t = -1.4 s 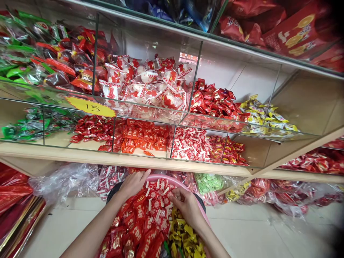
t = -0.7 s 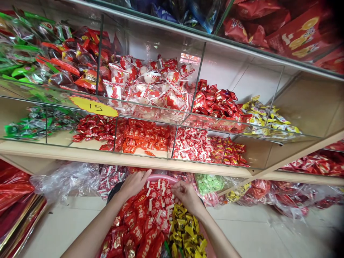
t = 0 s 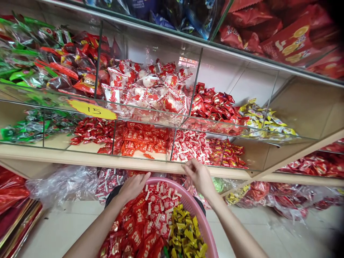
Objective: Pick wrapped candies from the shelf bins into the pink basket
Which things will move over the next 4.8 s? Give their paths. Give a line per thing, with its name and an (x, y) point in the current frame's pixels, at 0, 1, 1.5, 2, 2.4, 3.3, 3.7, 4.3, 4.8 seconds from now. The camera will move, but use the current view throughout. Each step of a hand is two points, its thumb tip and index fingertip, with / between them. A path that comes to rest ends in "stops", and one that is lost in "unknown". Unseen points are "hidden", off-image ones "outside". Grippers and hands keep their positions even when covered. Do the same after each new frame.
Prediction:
handful of red-and-white wrapped candies: hidden hidden (188, 153) (185, 153) (186, 153) (187, 152) (185, 154) (190, 153) (169, 200)
right hand: (184, 165)/(185, 170) (188, 154)/(190, 152) (179, 159)/(185, 156) (180, 160)/(185, 156) (180, 159)/(183, 156) (181, 156)/(182, 151) (182, 161)/(181, 155) (184, 155)/(188, 152) (169, 205)/(164, 198)

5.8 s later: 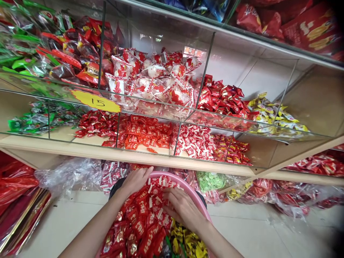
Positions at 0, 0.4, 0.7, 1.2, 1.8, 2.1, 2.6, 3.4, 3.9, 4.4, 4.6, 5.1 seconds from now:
pink plastic basket: (157, 230) (157, 232) (157, 232) (157, 232) (158, 226) (157, 223) (157, 221) (158, 223) stops
right hand: (166, 207)/(164, 201) (168, 202)/(166, 202) (168, 203)/(168, 200) (173, 227)/(175, 225) (191, 151)/(195, 150) (188, 152)/(190, 148) (181, 152)/(184, 152) (175, 153)/(180, 151) stops

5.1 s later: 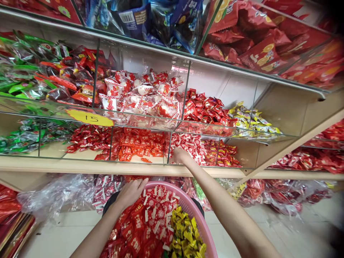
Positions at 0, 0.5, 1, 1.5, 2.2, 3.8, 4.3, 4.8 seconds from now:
pink plastic basket: (155, 238) (155, 237) (155, 238) (155, 236) (156, 236) (154, 241) (154, 243) (156, 246)
handful of red-and-white wrapped candies: hidden (180, 154) (181, 155) (182, 156) (181, 155) (174, 156) (178, 154) (178, 185)
right hand: (169, 164)/(173, 159) (177, 163)/(178, 159) (182, 163)/(180, 161) (180, 164)/(181, 161) (181, 163)/(180, 161) (169, 163)/(172, 156) (171, 160)/(176, 156) (175, 193)/(182, 192)

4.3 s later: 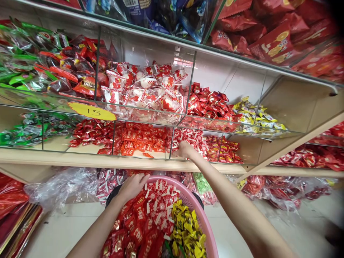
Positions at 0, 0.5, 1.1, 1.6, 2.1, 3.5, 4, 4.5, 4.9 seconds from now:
handful of red-and-white wrapped candies: (180, 149) (179, 180) (164, 189) (169, 182) hidden (165, 192) stops
right hand: (173, 156)/(177, 152) (177, 187)/(183, 186) (163, 197)/(166, 190) (168, 190)/(170, 186) unknown

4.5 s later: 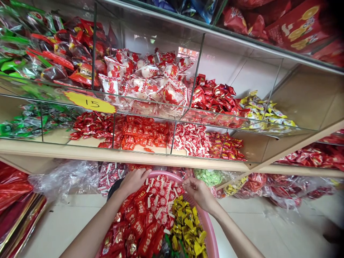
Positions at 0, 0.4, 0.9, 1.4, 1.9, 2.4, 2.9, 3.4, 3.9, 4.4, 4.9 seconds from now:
pink plastic basket: (156, 230) (156, 229) (156, 228) (156, 226) (156, 223) stops
right hand: (183, 185)/(184, 189) (177, 181)/(176, 184) (176, 177)/(176, 180) (195, 148)/(201, 149) (192, 151)/(200, 149) (184, 148)/(192, 152) (184, 145)/(191, 153) (191, 148)/(189, 148) (189, 151)/(190, 150) (193, 151)/(192, 150) (181, 154)/(183, 147)

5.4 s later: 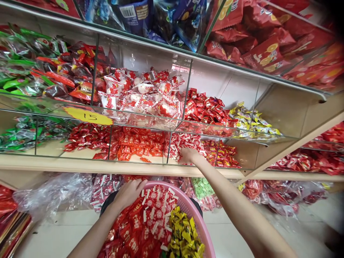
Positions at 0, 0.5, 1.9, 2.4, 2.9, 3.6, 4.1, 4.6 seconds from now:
pink plastic basket: (153, 238) (153, 239) (153, 238) (153, 242) (153, 251) stops
handful of red-and-white wrapped candies: (181, 154) (183, 156) (182, 156) (193, 157) (163, 188) (157, 189) (155, 200) (155, 200)
right hand: (181, 163)/(181, 157) (184, 164)/(184, 162) (179, 165)/(182, 162) (187, 161)/(190, 162) (164, 193)/(163, 188) (158, 193)/(157, 189) (157, 221)/(156, 216) (155, 219)/(152, 209)

